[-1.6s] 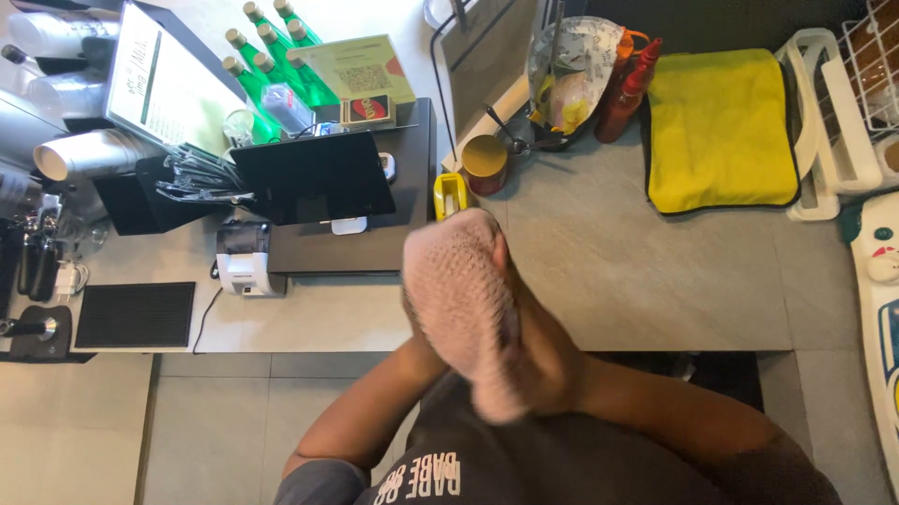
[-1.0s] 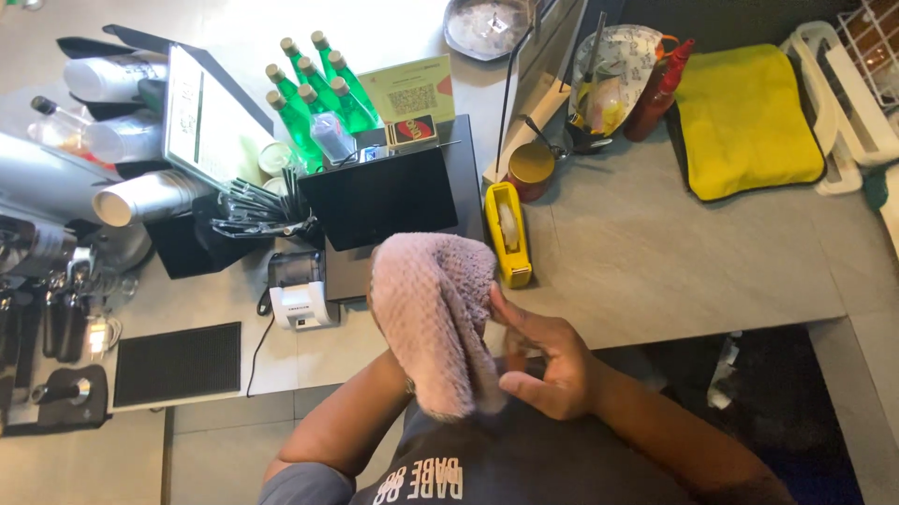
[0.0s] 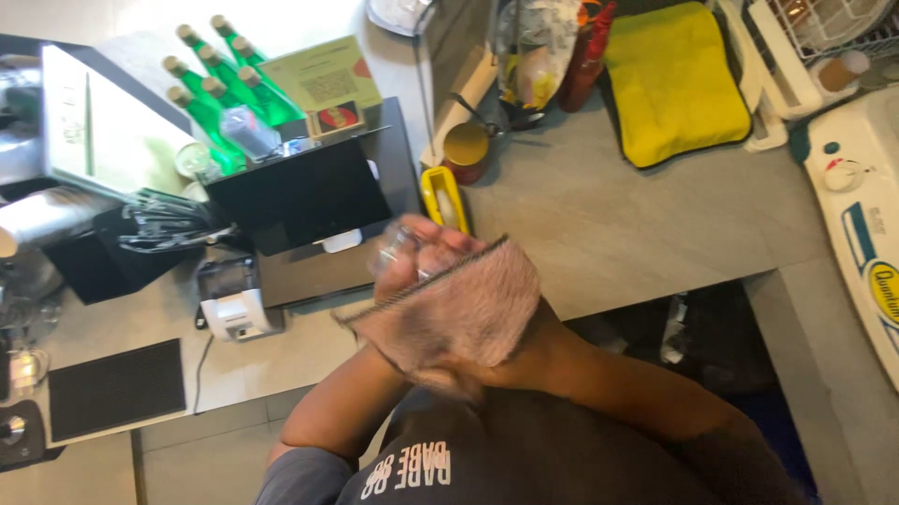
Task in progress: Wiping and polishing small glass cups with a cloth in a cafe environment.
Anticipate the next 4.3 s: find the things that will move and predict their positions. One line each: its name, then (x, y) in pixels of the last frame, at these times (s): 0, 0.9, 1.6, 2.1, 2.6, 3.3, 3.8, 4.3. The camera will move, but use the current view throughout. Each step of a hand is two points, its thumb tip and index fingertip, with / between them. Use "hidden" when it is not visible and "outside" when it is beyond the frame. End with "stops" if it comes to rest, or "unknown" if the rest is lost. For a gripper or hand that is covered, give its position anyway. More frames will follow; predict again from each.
pink cloth with dark trim: (457, 316) (618, 224) (611, 267) (540, 231) (513, 263) (561, 221) (551, 245) (524, 252)
small clear glass cup: (410, 264) (566, 212) (571, 257) (390, 272) (423, 281) (500, 227) (515, 245) (489, 255)
left hand: (406, 254)/(433, 232) (558, 199)/(565, 182) (573, 259)/(564, 227) (379, 271)/(394, 235) (453, 288)/(449, 267) (500, 228)/(498, 207) (507, 253)/(528, 221) (491, 283)/(479, 218)
right hand: (443, 360)/(441, 316) (597, 262)/(570, 243) (623, 323)/(590, 314) (510, 296)/(487, 253) (455, 318)/(441, 270) (573, 256)/(575, 209) (591, 242)/(543, 211) (556, 281)/(550, 215)

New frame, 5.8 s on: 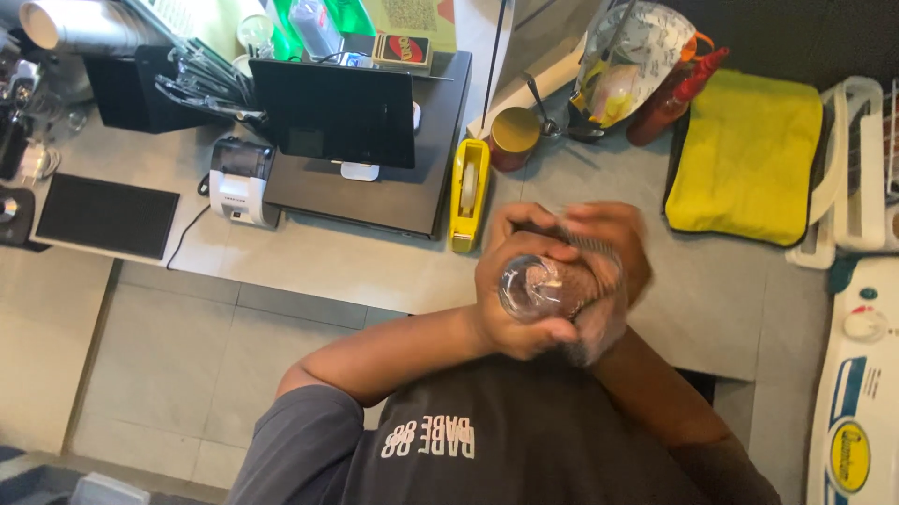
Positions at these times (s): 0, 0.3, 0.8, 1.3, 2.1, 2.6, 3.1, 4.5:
pink cloth with dark trim: (593, 292) (599, 308) (595, 296) (617, 297) (388, 283) (353, 256) (349, 239) (564, 244)
small clear glass cup: (541, 288) (562, 276) (565, 265) (589, 299) (398, 215) (360, 203) (354, 282) (522, 248)
left hand: (569, 323)/(556, 241) (574, 258)/(558, 232) (566, 252)/(563, 250) (605, 312)/(590, 272) (413, 236)/(433, 225) (345, 229)/(390, 225) (343, 251)/(385, 248) (519, 231)/(528, 231)
right hand: (546, 259)/(572, 235) (593, 273)/(598, 255) (575, 268)/(579, 247) (577, 267)/(592, 266) (393, 307)/(432, 221) (358, 263)/(408, 193) (348, 230)/(339, 179) (542, 265)/(549, 241)

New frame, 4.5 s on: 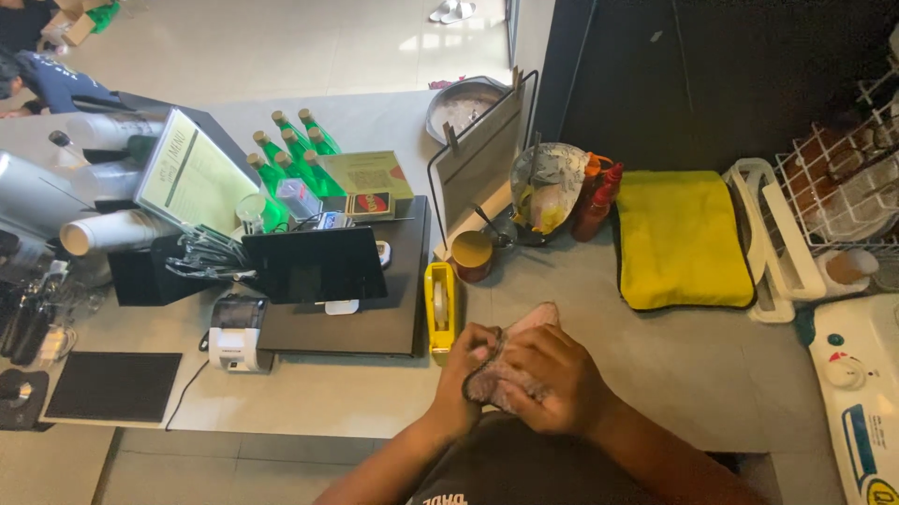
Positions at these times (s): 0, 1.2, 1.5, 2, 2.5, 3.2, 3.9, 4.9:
pink cloth with dark trim: (517, 358) (535, 366) (545, 370) (398, 391) (378, 425) (345, 423) (439, 395) (478, 422)
small clear glass cup: (489, 365) (521, 372) (512, 373) (407, 368) (402, 389) (423, 380) (446, 369) (464, 374)
left hand: (481, 350)/(493, 347) (515, 354)/(527, 353) (501, 358)/(515, 342) (399, 355)/(419, 345) (387, 371)/(409, 372) (356, 382)/(391, 372) (433, 359)/(457, 353) (507, 408)/(507, 355)
right hand: (502, 381)/(504, 357) (545, 390)/(547, 363) (562, 355)/(546, 325) (385, 434)/(414, 333) (376, 421)/(431, 377) (344, 416)/(381, 351) (462, 388)/(454, 339) (495, 442)/(482, 386)

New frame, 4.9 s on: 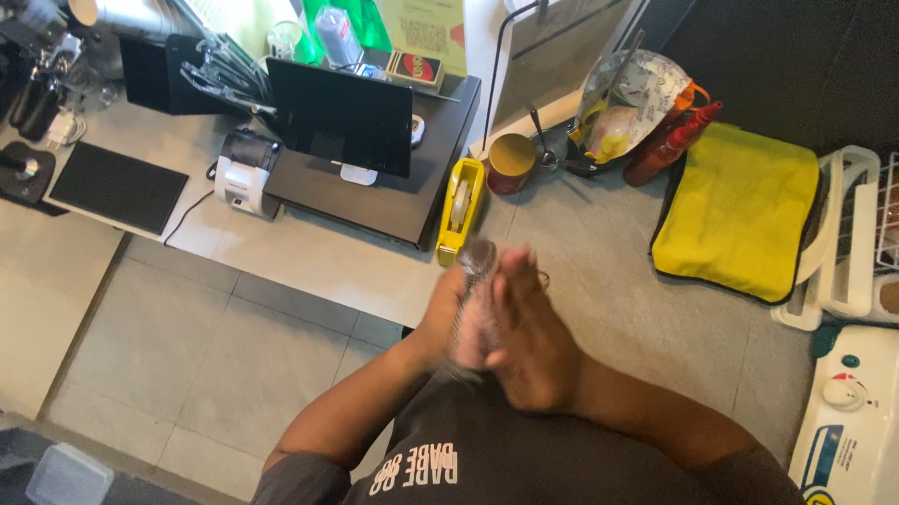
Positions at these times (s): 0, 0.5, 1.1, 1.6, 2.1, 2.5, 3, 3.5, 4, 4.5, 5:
pink cloth with dark trim: (480, 320) (460, 313) (361, 251) (362, 231) (457, 222) (549, 255) (568, 295) (551, 284) (482, 289) (451, 296) (434, 266)
small clear glass cup: (478, 271) (477, 243) hidden hidden hidden (530, 205) (570, 235) (537, 216) (411, 211) (417, 243) (411, 217)
left hand: (513, 317)/(529, 266) (487, 265)/(505, 225) (382, 236)/(432, 218) (450, 267)/(481, 241) (457, 189)/(494, 178) (526, 218)/(540, 178) (574, 239)/(595, 209) (527, 216)/(552, 188) (407, 188)/(436, 182) (412, 269)/(437, 237) (390, 232)/(438, 211)
right hand: (489, 345)/(498, 285) (468, 348)/(501, 271) (393, 244)/(425, 187) (375, 239)/(414, 172) (482, 245)/(493, 205) (504, 306)/(510, 279) (537, 322)/(514, 285) (500, 282)/(507, 240) (367, 217)/(415, 170) (407, 227)/(432, 197) (335, 242)/(421, 184)

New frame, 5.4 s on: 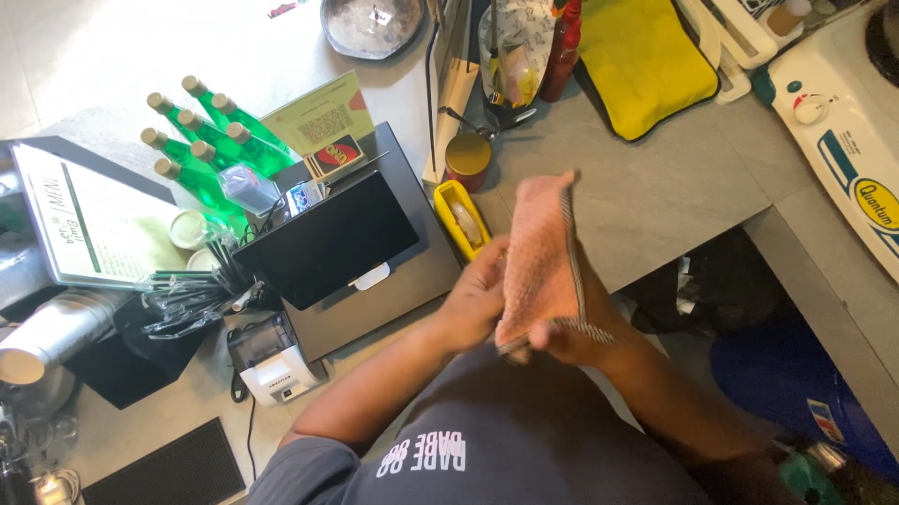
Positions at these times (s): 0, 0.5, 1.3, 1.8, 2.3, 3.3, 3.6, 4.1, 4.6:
pink cloth with dark trim: (544, 267) (513, 330) (500, 299) (494, 286) (527, 249) (663, 200) (642, 189) (668, 284) (632, 464)
small clear glass cup: hidden hidden hidden (468, 276) (497, 276) (597, 190) (596, 245) (595, 321) (629, 442)
left hand: (522, 271)/(530, 230) (533, 322)/(544, 273) (515, 317)/(502, 279) (481, 291)/(479, 270) (506, 297)/(511, 251) (631, 198)/(589, 167) (540, 183)/(594, 179) (613, 356)/(612, 279) (629, 455)/(660, 424)
right hand: (527, 376)/(515, 249) (547, 321)/(522, 296) (512, 313)/(523, 277) (476, 334)/(465, 261) (473, 325)/(476, 236) (616, 231)/(632, 156) (635, 264)/(627, 202) (638, 342)/(598, 263) (617, 465)/(599, 409)

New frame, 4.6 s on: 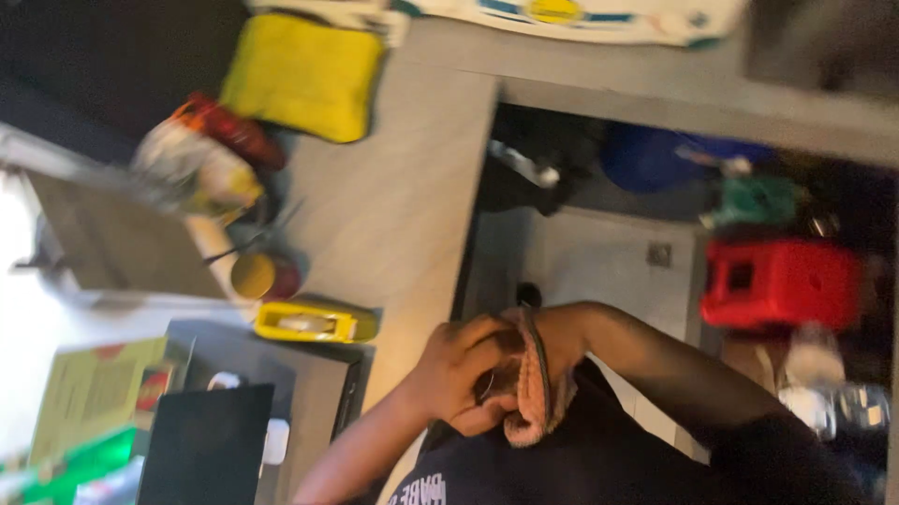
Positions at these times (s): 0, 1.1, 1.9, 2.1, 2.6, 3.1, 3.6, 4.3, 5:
pink cloth with dark trim: (537, 382) outside outside outside outside outside outside outside outside
small clear glass cup: (499, 384) outside outside outside outside outside outside outside outside
left hand: (507, 395)/(508, 346) outside outside outside outside outside outside outside outside
right hand: (524, 397)/(486, 365) (860, 501)/(854, 474) outside outside outside outside outside outside outside

